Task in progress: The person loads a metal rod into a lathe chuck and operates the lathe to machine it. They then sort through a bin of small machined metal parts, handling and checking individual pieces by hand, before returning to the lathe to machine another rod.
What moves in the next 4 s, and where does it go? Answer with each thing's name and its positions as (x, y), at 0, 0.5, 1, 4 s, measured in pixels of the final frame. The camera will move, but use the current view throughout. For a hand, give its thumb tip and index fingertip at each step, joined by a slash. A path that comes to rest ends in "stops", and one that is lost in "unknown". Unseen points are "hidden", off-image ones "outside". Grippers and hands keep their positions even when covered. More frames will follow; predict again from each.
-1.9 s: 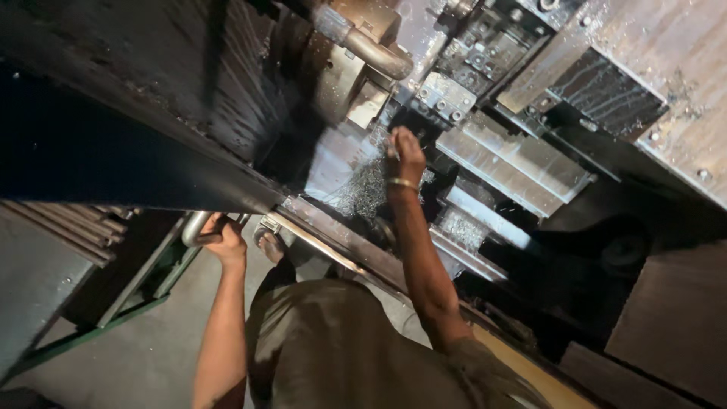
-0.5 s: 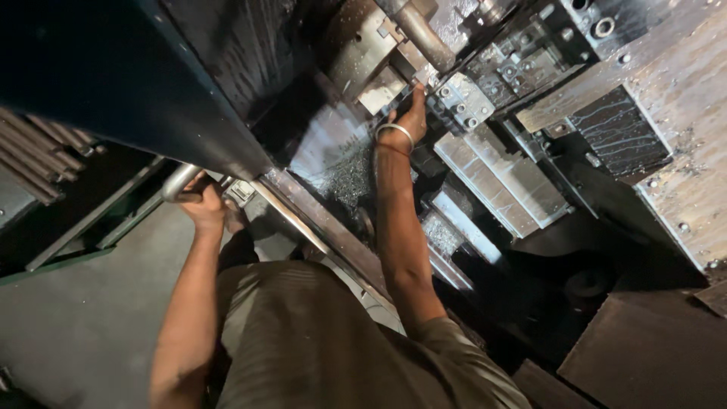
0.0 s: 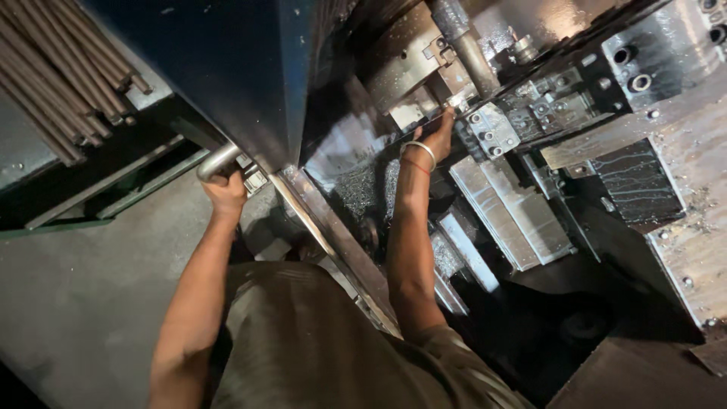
blue sliding lathe door: (216, 68) (186, 16) (338, 50) hidden
left hand: (236, 164)/(235, 158) (246, 159)/(246, 159) (316, 258)/(308, 255) outside
right hand: (457, 106)/(447, 105) (420, 207)/(414, 203) (350, 348)/(343, 346) (33, 391)/(30, 407)

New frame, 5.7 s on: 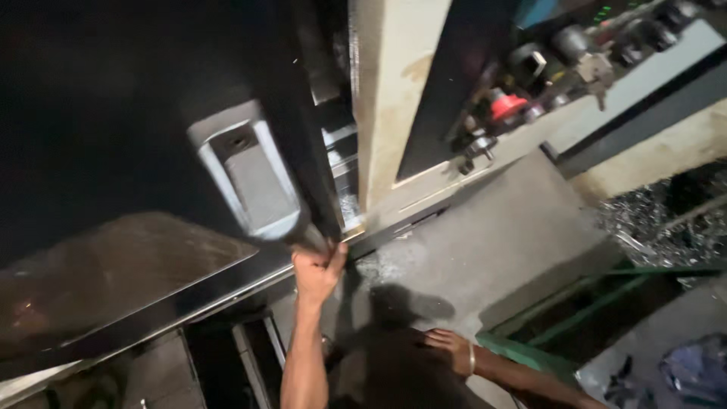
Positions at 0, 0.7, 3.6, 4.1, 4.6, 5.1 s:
black sliding lathe door with window: (142, 204) outside hidden hidden hidden hidden
small machined metal sleeve: hidden hidden hidden hidden (478, 396) (449, 392)
left hand: (342, 247)/(329, 263) (187, 351)/(182, 355) unknown
right hand: (428, 365)/(413, 348) (261, 185)/(258, 187) outside outside outside outside

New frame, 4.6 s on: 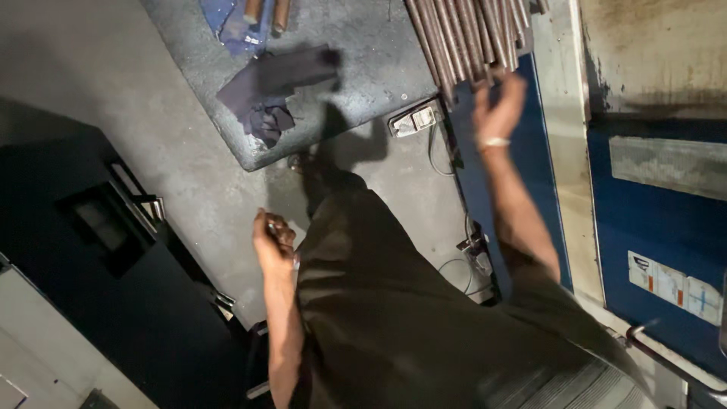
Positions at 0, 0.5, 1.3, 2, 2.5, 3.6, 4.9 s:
long brown metal rod: hidden (507, 12) (365, 122) (363, 113) (271, 238) outside outside
small machined metal sleeve: (276, 228) (278, 245) hidden hidden hidden outside hidden
left hand: (261, 213)/(271, 226) (262, 228)/(271, 239) (316, 238)/(314, 229) (390, 182)/(386, 168) (279, 313)/(255, 298) outside outside
right hand: (482, 83)/(490, 75) (495, 55)/(507, 49) (407, 169)/(387, 178) (383, 142)/(375, 123) (286, 249)/(266, 254) outside outside

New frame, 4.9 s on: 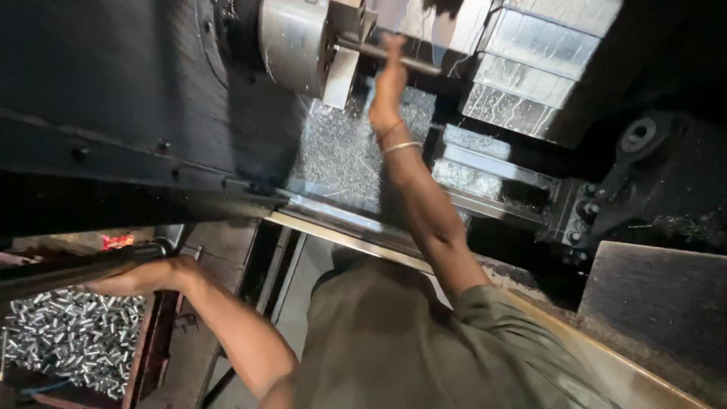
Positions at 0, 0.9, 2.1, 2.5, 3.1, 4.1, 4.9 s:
black sliding lathe door with window: (97, 210) (74, 208) hidden (100, 169) (100, 169) outside (55, 214)
long brown metal rod: (386, 55) (357, 45) hidden hidden hidden hidden (368, 47)
left hand: (90, 285)/(68, 263) (103, 267)/(76, 269) unknown
right hand: (403, 35)/(389, 31) (376, 26)/(372, 50) (673, 402)/outside (673, 400)/(657, 391) (414, 311)/(421, 310) (378, 81)/(382, 75) (385, 47)/(377, 48)

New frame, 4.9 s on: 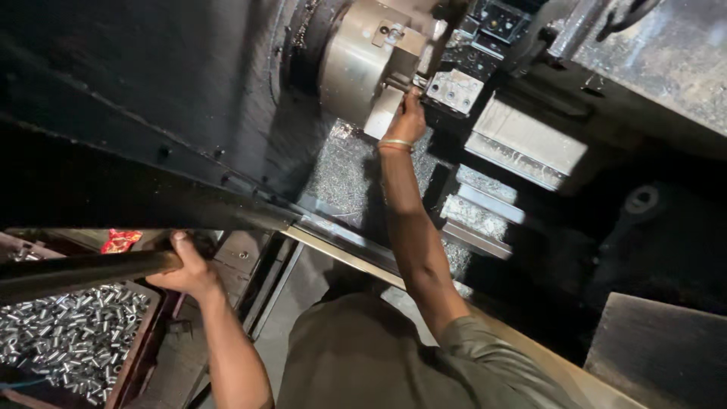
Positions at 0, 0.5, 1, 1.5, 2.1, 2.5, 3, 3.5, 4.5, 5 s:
black sliding lathe door with window: (91, 199) (89, 210) (127, 146) (243, 134) (377, 157) (443, 188) (441, 199) stops
small machined metal sleeve: hidden hidden hidden hidden hidden hidden hidden hidden outside (164, 402)
left hand: (178, 232)/(165, 233) (179, 237)/(169, 238) (177, 207)/(175, 212) (310, 227)/(302, 233) (511, 336)/(483, 326) (556, 352)/(549, 324) (390, 345)/(387, 334) (279, 270)/(277, 266) outside (171, 400)/(163, 393)
right hand: (417, 88)/(409, 87) (421, 90)/(413, 90) (393, 252)/(394, 250) (534, 370)/(552, 369) (687, 406)/outside (460, 399)/(463, 385) (393, 362)/(389, 357) (329, 348)/(327, 333) (243, 272)/(229, 266) (166, 333)/(153, 301)

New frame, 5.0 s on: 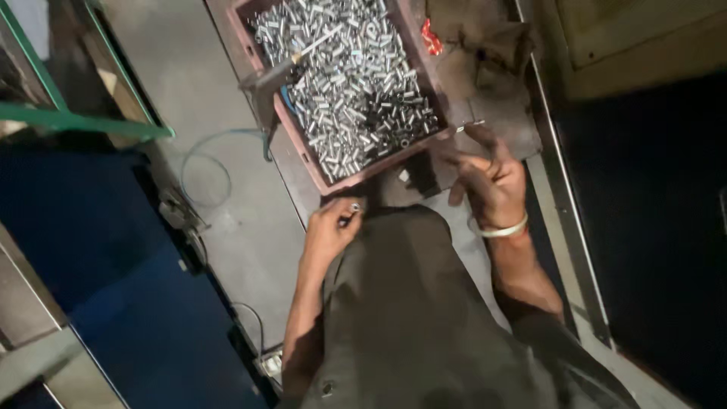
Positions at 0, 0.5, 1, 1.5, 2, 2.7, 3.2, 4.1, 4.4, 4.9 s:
small machined metal sleeve: (352, 210) (362, 201) (367, 258) (364, 229) (371, 214) (360, 201) (372, 192) (371, 191) (366, 192) hidden
thin steel gauge pin: (470, 126) (470, 126) (470, 126) (470, 126) (470, 126) (470, 112) (395, 193) (390, 187) (383, 189) (377, 185)
left hand: (358, 214)/(355, 203) (368, 204)/(365, 190) (369, 249)/(374, 241) (370, 229)/(370, 215) (366, 212)/(371, 196) (364, 201)/(364, 186) (371, 192)/(372, 181) (366, 196)/(366, 187) (361, 203)/(363, 189) (349, 198)/(355, 174)
right hand: (465, 172)/(470, 132) (427, 205)/(414, 146) (389, 193)/(377, 141) (380, 192)/(368, 143) (374, 187)/(362, 146) (462, 142)/(460, 134) (418, 194)/(409, 179) (402, 189)/(390, 175) (396, 190)/(386, 181) (389, 186)/(378, 178)

